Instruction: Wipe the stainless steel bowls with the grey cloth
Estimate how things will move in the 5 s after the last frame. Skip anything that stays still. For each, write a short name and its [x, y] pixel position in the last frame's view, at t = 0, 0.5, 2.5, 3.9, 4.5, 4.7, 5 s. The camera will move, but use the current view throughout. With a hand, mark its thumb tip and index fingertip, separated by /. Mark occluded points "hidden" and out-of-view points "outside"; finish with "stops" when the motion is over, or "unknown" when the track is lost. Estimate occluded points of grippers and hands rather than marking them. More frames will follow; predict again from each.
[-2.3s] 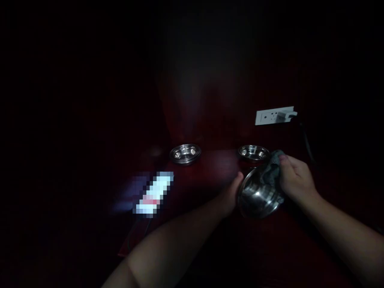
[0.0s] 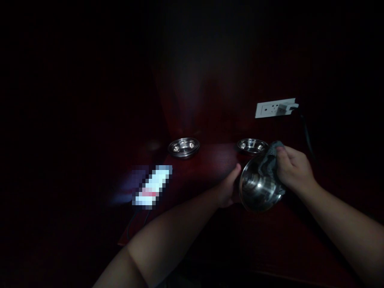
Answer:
stainless steel bowl: [262, 183] [260, 186] [251, 176] [254, 173] [260, 177] stops
grey cloth: [271, 160] [270, 163] hidden [273, 161] [286, 154] stops
left hand: [237, 166]/[262, 177] [241, 164]/[266, 172] [231, 160]/[253, 161] [244, 180]/[249, 159] [244, 166]/[260, 172] [245, 166]/[262, 171] [246, 170]/[252, 166]

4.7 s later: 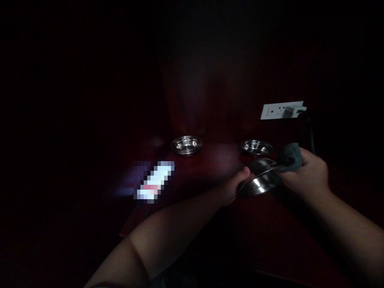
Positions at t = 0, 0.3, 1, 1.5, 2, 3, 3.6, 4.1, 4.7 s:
left hand: [248, 166]/[264, 172] [248, 170]/[255, 167] [242, 172]/[254, 166] [242, 170]/[255, 167] [243, 169]/[256, 169] [243, 168]/[257, 170] [243, 168]/[258, 171] stops
right hand: [272, 166]/[283, 166] [272, 165]/[281, 165] [268, 161]/[275, 164] stops

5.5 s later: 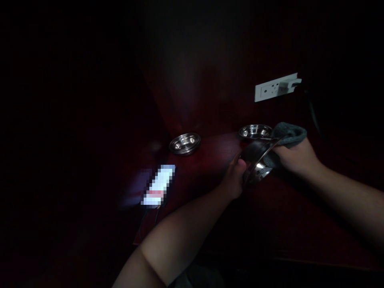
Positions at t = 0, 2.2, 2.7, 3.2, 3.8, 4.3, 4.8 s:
stainless steel bowl: [260, 161] [255, 160] [258, 160] [259, 162] [262, 170] stops
grey cloth: [288, 135] [281, 133] [284, 134] [281, 134] [276, 138] [274, 139] [272, 140]
right hand: [267, 143]/[272, 144] [264, 140]/[265, 140] [264, 141]/[268, 142] [263, 141]/[266, 141] [261, 148]/[264, 142] [259, 150]/[261, 144] [258, 149]/[259, 146]

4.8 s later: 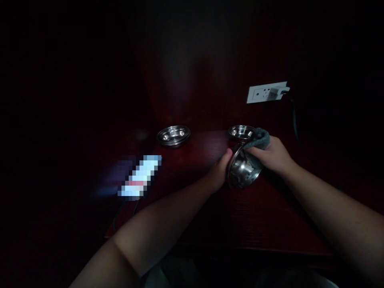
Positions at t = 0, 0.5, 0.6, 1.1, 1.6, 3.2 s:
stainless steel bowl: [245, 166] [244, 163] [248, 167] [251, 172] [251, 169] [245, 167]
grey cloth: [258, 140] [255, 146] [256, 146] [254, 146] [254, 148] [251, 149]
left hand: [229, 148]/[247, 155] [225, 148]/[245, 154] [227, 151]/[246, 159] [231, 149]/[255, 162] [231, 151]/[253, 159] [227, 148]/[248, 155]

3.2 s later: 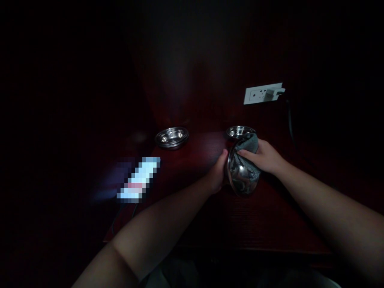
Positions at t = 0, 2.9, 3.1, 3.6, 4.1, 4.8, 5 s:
stainless steel bowl: [242, 167] [236, 160] [238, 160] [239, 162] [242, 164] [239, 163] [237, 159]
grey cloth: [248, 150] [240, 153] [244, 151] stops
left hand: [225, 149]/[246, 155] [220, 147]/[229, 143] [221, 148]/[230, 142] [220, 149]/[235, 145] [221, 146]/[243, 151] [220, 147]/[243, 147] [218, 146]/[240, 145]

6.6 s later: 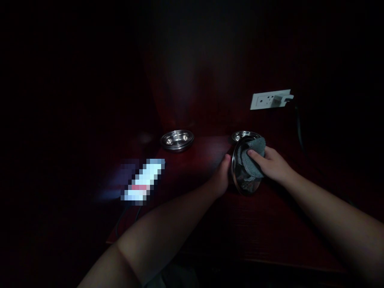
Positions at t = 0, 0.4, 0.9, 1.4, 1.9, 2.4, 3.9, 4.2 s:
left hand: [226, 154]/[246, 154] [226, 154]/[245, 153] [227, 155]/[243, 154] [228, 154]/[248, 156] [226, 151]/[252, 164] [223, 153]/[248, 156] stops

